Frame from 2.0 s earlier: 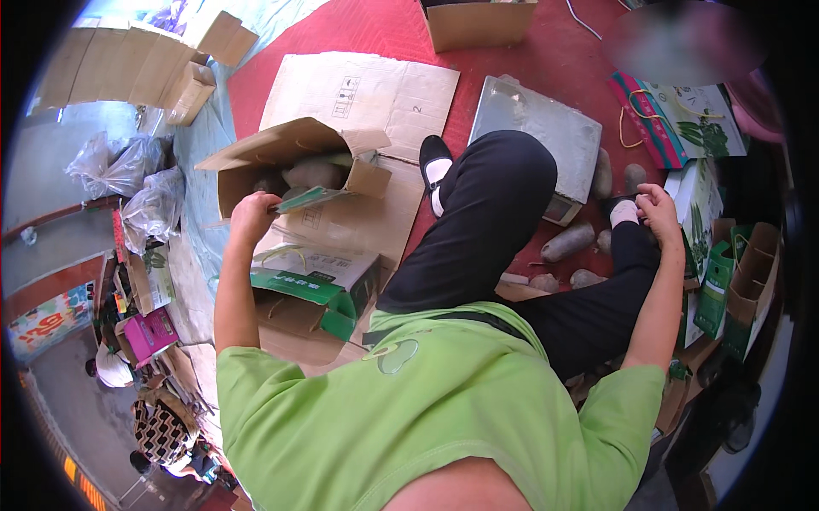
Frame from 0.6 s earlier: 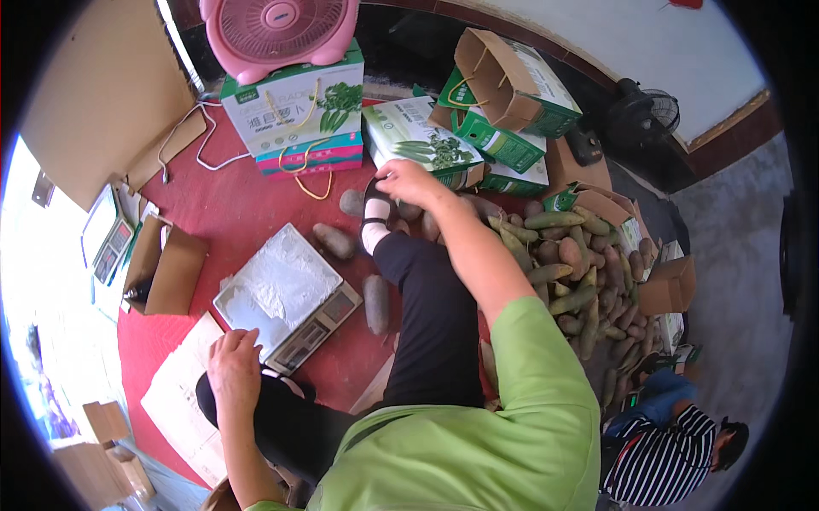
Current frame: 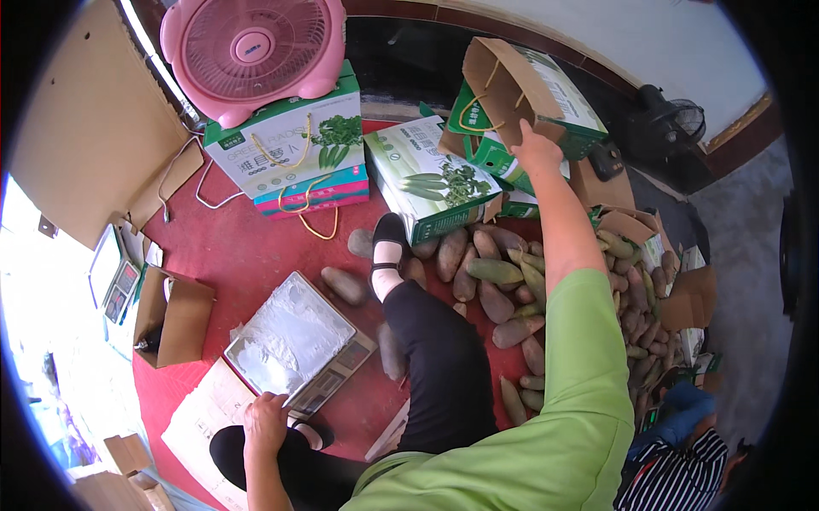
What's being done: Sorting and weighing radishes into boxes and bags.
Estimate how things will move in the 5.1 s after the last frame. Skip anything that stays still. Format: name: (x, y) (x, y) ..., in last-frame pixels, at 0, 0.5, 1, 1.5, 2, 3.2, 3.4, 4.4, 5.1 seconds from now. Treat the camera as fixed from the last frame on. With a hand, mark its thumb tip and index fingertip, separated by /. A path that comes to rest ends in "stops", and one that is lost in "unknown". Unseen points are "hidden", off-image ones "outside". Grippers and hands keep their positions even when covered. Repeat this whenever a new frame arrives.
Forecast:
cardboard gift bag with yellow rope handles: (531, 100) (527, 109) (510, 128) (243, 401) (248, 403) (271, 374) (277, 367) (275, 360) (271, 362)
thick green radish: (512, 400) (512, 400) (512, 400) (512, 400) (512, 400) (512, 400) (512, 400) hidden (512, 325)
left hand: (288, 409)/(285, 400) (289, 410)/(288, 401) (283, 411)/(279, 398) (254, 416)/(222, 394) (260, 429)/(260, 427) (273, 416)/(260, 401) (274, 422)/(266, 408) (264, 420)/(260, 411) (269, 410)/(265, 405)
right hand: (516, 148)/(526, 122) (540, 158)/(553, 156) (612, 127)/(627, 142) (361, 247)/(393, 241) (316, 298)/(331, 289) (401, 256)/(396, 238) (485, 285)/(485, 275) (488, 400)/(496, 389) (501, 329)/(510, 311)

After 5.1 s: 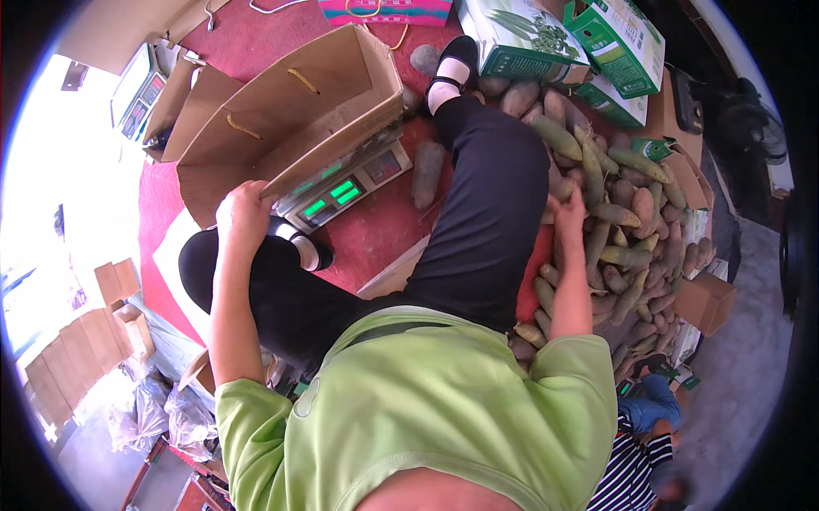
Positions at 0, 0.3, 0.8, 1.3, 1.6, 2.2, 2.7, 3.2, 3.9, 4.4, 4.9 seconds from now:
thick green radish: (561, 194) (542, 57) (273, 115) hidden hidden hidden hidden hidden (294, 157) stops
long tapered green radish: (596, 243) (596, 243) (596, 243) (596, 243) (596, 243) (593, 238) (584, 239) (576, 231) (554, 238) (537, 68) (300, 118)
left hand: (270, 196)/(267, 190) (272, 201)/(266, 198) (275, 197)/(266, 194) (273, 199)/(266, 192) (272, 197)/(264, 190) (259, 199)/(252, 196) (258, 204)/(253, 196) (269, 199)/(267, 192) (280, 198)/(278, 192) stops
right hand: (547, 195)/(561, 181) (553, 67)/(569, 30) (291, 130)/(291, 108) (337, 90)/(334, 64) (548, 133)/(550, 125) (578, 257)/(589, 257) (567, 251)/(583, 260) (557, 231)/(556, 237) (537, 265)/(533, 262) (563, 134)/(560, 102) (321, 111)/(317, 89)

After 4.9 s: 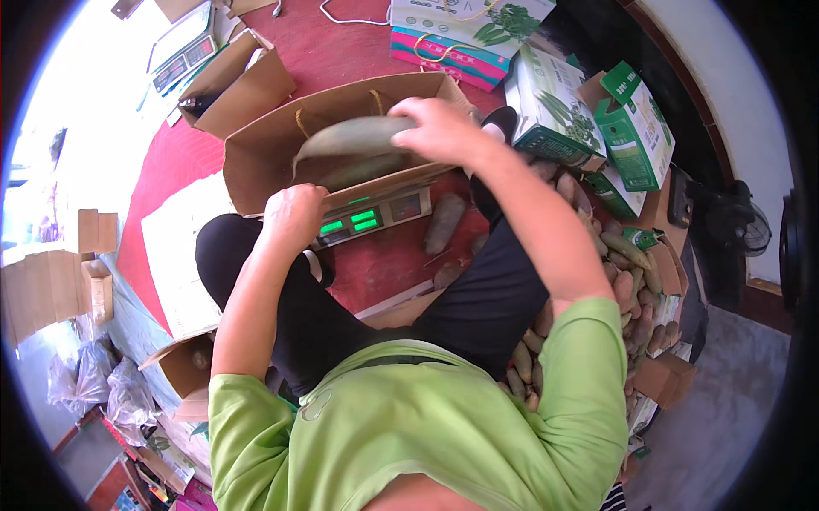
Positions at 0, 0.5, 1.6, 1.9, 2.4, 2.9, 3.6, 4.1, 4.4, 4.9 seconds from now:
cardboard gift bag with yellow rope handles: (339, 138) (345, 146) (351, 145) (351, 146) (352, 138) (351, 138) (342, 143) (353, 139) (370, 143) (351, 147)
long tapered green radish: (354, 137) (357, 164) stops
green radish: hidden hidden (589, 294) (589, 295) (570, 298) (577, 247) (386, 131) (387, 139) stops
left hand: (324, 208)/(321, 203) (319, 210)/(315, 207) (302, 205)/(300, 196) (306, 207)/(304, 199) (312, 207)/(311, 200) (316, 207)/(316, 201) (318, 207)/(318, 202) (319, 209)/(317, 201) (324, 200)/(323, 192) (306, 207)/(305, 200)
right hand: (396, 140)/(393, 118) (461, 121)/(451, 104) (570, 287)/(585, 283) (575, 282)/(594, 274) (563, 294)/(571, 293) (591, 252)/(592, 249) (411, 121)/(400, 113) (567, 162)/(563, 155) (566, 259)/(567, 256) (560, 228)/(566, 215)

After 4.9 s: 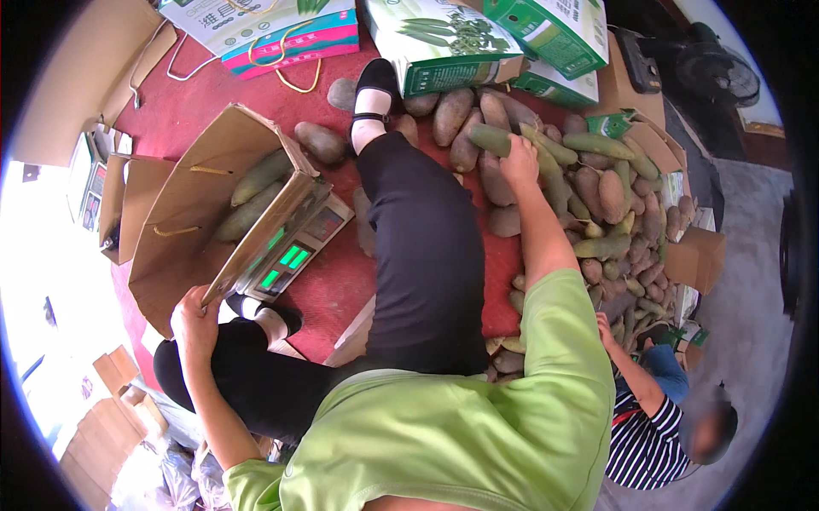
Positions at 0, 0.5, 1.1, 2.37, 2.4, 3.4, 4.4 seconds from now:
cardboard gift bag with yellow rope handles: (224, 217) (223, 209) (214, 214) (210, 227) (211, 221) (222, 217) (226, 215)
right hand: (510, 157)/(512, 138) (497, 159)/(495, 134) (494, 163)/(504, 126) (245, 171)/(230, 142) (269, 146)/(257, 118) (525, 281)/(540, 271) (518, 266)/(541, 261)

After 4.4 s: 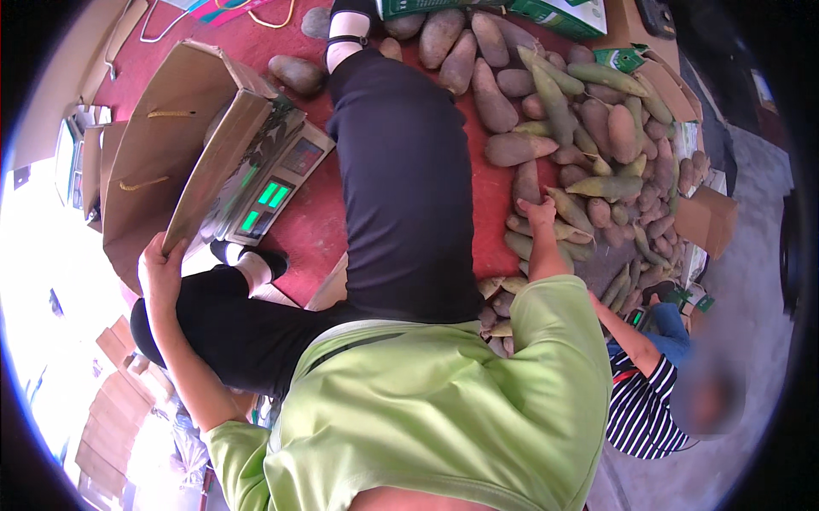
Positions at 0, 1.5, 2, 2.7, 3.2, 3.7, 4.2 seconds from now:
cardboard gift bag with yellow rope handles: (192, 160) (176, 168) (185, 160) (176, 160) (185, 159) (183, 164) (180, 162)
purplish-brown radish: (526, 188) (261, 1) (223, 109) hidden hidden hidden hidden
green radish: (520, 245) (520, 245) (520, 245) (516, 243) (510, 254) (522, 249) (514, 205)
left hand: (181, 241)/(176, 241) (194, 239)/(191, 233) (190, 236)/(186, 227) (181, 237)/(179, 239) (181, 238)/(177, 235) (189, 238)/(184, 233) (195, 235)/(190, 228)
right hand: (518, 201)/(544, 197) (269, 37)/outside (370, 46)/(366, 7) (507, 235)/(520, 227) (509, 252)/(509, 241) (513, 242)/(515, 232) (511, 192)/(527, 175)

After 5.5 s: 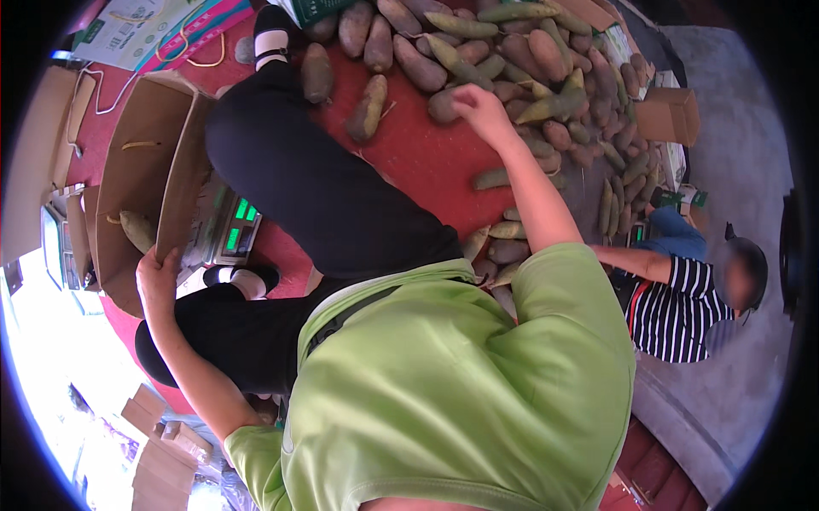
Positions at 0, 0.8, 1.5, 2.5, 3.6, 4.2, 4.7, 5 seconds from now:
cardboard gift bag with yellow rope handles: (154, 185) (146, 186) (153, 185) (154, 192) (137, 191) (143, 182) (153, 192) (153, 192)
green radish: (475, 243) (466, 252) (446, 195) hidden hidden hidden (171, 167) (171, 167)
green radish: hidden hidden hidden hidden (441, 254) (456, 242) (449, 148) (397, 43)
left hand: (173, 251)/(171, 249) (165, 256)/(163, 256) (175, 253)/(169, 249) (177, 247)/(167, 238) (155, 265)/(147, 261) (166, 255)/(158, 249) (175, 253)/(167, 244) (176, 251)/(168, 245)
right hand: (452, 106)/(454, 95) (461, 241)/(478, 240) (442, 212)/(452, 187) (117, 86)/(97, 23) (445, 253)/(452, 237) (442, 257)/(459, 239) (439, 161)/(447, 130) (381, 62)/(390, 21)

